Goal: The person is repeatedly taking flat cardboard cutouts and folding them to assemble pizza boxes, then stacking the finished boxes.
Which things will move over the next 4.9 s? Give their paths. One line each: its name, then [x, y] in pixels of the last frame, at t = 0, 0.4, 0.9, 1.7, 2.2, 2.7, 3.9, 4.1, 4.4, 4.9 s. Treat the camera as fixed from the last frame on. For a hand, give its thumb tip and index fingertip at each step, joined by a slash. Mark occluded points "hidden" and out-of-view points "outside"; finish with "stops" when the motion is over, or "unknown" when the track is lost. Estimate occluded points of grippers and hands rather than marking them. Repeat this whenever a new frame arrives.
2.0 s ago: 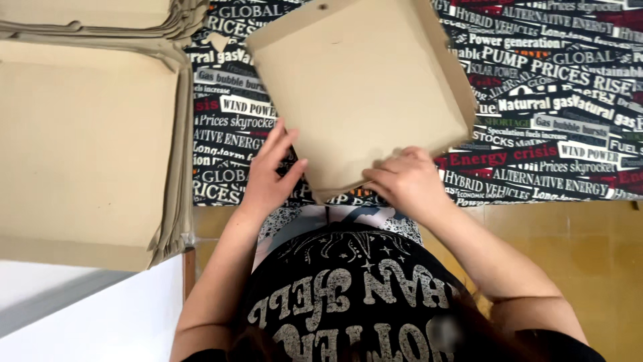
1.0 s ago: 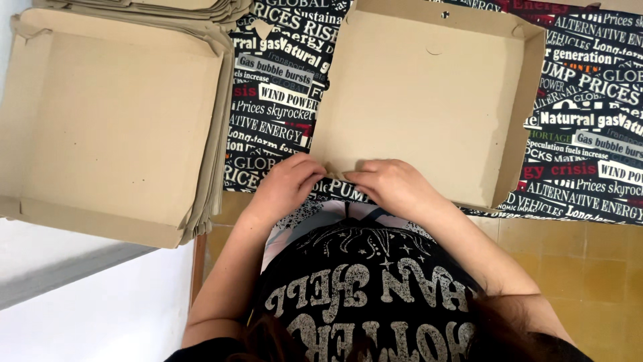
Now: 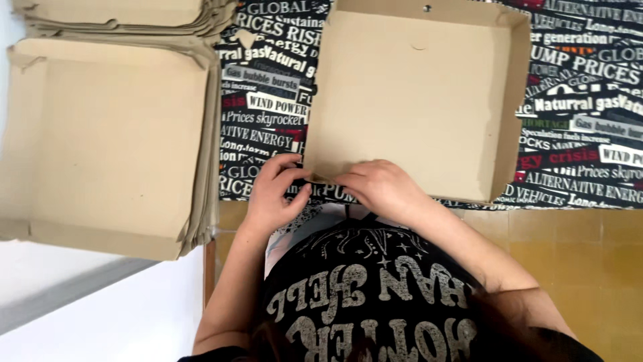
brown cardboard pizza box lid with a thumb hole: [415, 101] [416, 102] [431, 78] outside outside stops
brown cardboard pizza box base: [106, 146] [106, 146] [106, 146] [106, 146] [106, 146] [91, 166] [372, 116] [372, 120] [376, 115] [387, 120]
left hand: [310, 184]/[310, 174] [320, 178]/[321, 175] [321, 172]/[319, 168] outside [249, 143]/[223, 120] [178, 172]/[185, 190] [328, 207]/[335, 200] [255, 182]/[257, 170] [265, 203]/[272, 186] [303, 207]/[306, 205]
right hand: [340, 190]/[336, 183] [339, 187]/[333, 181] [373, 182]/[370, 163] [483, 157]/[492, 141] [489, 144]/[497, 133] [486, 146]/[489, 139] [498, 159]/[498, 147] [491, 165]/[495, 153] [355, 225]/[352, 188] [328, 213]/[324, 206]

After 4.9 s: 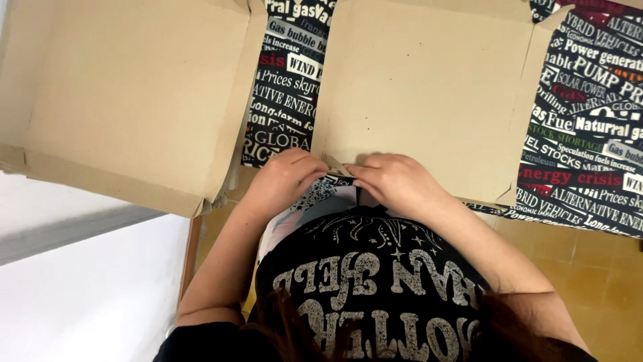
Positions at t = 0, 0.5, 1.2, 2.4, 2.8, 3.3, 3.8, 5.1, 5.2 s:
brown cardboard pizza box base: [427, 96] [426, 95] [431, 95] [424, 97] [467, 120] [390, 83] [414, 75] [421, 82] [418, 88]
left hand: [324, 171]/[327, 170] [328, 173]/[328, 172] [324, 123]/[342, 107] [375, 147]/[376, 143] [418, 171]/[418, 165] [384, 166]/[380, 162] [283, 133]/[302, 119] [321, 65]/[308, 49] [321, 8]/outside
right hand: [352, 181]/[347, 174] [343, 180]/[340, 172] [383, 205]/[373, 204] [577, 118]/[563, 116] [628, 150]/[635, 138] [524, 27]/[555, 2] [480, 152]/[484, 138] [350, 186]/[343, 184] [350, 190]/[342, 186]

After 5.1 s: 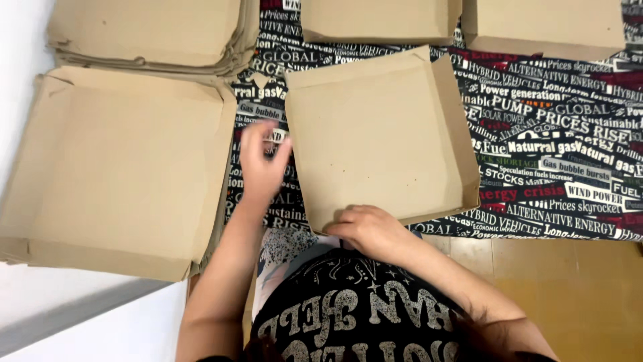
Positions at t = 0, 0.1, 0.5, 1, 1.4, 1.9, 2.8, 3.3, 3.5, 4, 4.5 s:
brown cardboard pizza box base: [380, 139] [380, 144] [381, 151] [388, 138] [377, 149] [371, 120] [363, 120] [368, 125] [376, 130] stops
left hand: [293, 139]/[281, 128] [287, 96]/[270, 84] [289, 90]/[296, 85] [283, 121]/[284, 109] [285, 198]/[271, 184] [315, 218]/[308, 206] [314, 212]/[314, 210] [328, 222]/[323, 218] [320, 214]/[320, 212] [313, 182]/[290, 140] [304, 97]/[289, 78]
right hand: [335, 236]/[328, 235] [335, 240]/[328, 238] [340, 243]/[328, 239] [396, 234]/[388, 235] [448, 217]/[432, 218] [366, 216]/[358, 189] [332, 214]/[327, 203] [334, 228]/[333, 211] [380, 199]/[383, 169] [442, 159]/[463, 126] [484, 68]/[492, 56]

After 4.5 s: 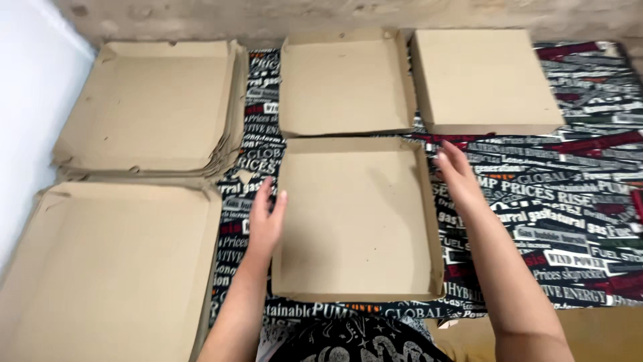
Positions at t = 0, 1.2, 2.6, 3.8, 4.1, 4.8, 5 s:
brown cardboard pizza box lid with a thumb hole: [347, 83] [341, 78] [346, 50] [347, 201] [341, 206] [342, 195] [339, 194]
left hand: [283, 192]/[269, 175] [274, 154]/[268, 154] [277, 123]/[269, 111] [273, 153]/[269, 133] [272, 151]/[268, 143] [235, 249]/[242, 232] [254, 259]/[251, 240]
right hand: [440, 155]/[446, 142] [417, 108]/[418, 114] [418, 104]/[421, 96] [403, 161]/[418, 140] [412, 175]/[421, 153] [449, 267]/[434, 231] [428, 273]/[436, 235]

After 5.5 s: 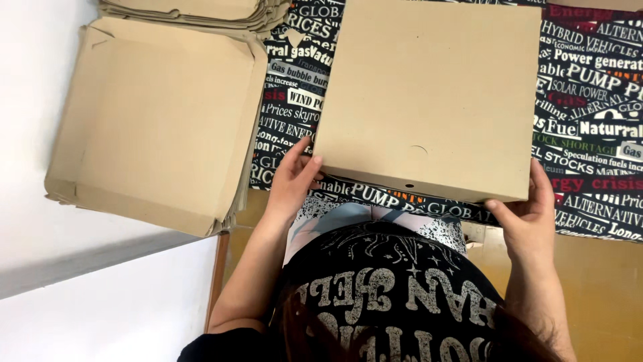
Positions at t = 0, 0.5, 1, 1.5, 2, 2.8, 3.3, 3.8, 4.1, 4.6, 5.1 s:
brown cardboard pizza box lid with a thumb hole: [430, 96] [432, 91] [424, 96] [425, 96] [427, 97] [414, 103] [417, 116] [415, 119] outside outside outside
left hand: [318, 158]/[310, 137] [323, 166]/[308, 132] [331, 186]/[310, 138] [313, 165]/[307, 143] [344, 150]/[327, 113] [363, 145]/[342, 98] [330, 113]/[310, 84] [299, 106]/[317, 96] [298, 114]/[317, 105] [304, 116]/[320, 111] [302, 120]/[318, 115]
right hand: [491, 202]/[534, 159] [483, 209]/[551, 159] [487, 208]/[524, 169] [482, 205]/[516, 169] [494, 196]/[527, 147] [479, 46]/[520, 1] [509, 109]/[516, 87] [502, 151]/[486, 141] outside/[641, 63] outside outside

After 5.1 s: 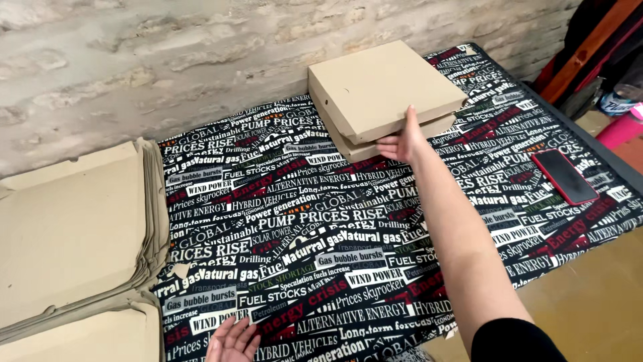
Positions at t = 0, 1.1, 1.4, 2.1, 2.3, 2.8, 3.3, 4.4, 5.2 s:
brown cardboard pizza box lid with a thumb hole: [385, 86] [341, 123] [341, 123] [341, 123] [341, 123] [341, 123] hidden hidden hidden
brown cardboard pizza box cutout: [95, 340] [95, 340] outside outside [256, 291] [285, 260] [289, 267] [296, 277] [291, 277]
left hand: [217, 339]/[233, 320] outside outside outside outside [220, 342]/[218, 325] outside outside/[209, 353] outside/[203, 356]
right hand: [410, 105]/[397, 127] [411, 166]/[406, 178] [408, 169]/[403, 179] [397, 181]/[398, 187] [395, 184]/[395, 189] [363, 272]/[363, 244] [320, 361]/[319, 353] [347, 355]/[339, 325] [396, 303]/[389, 264]

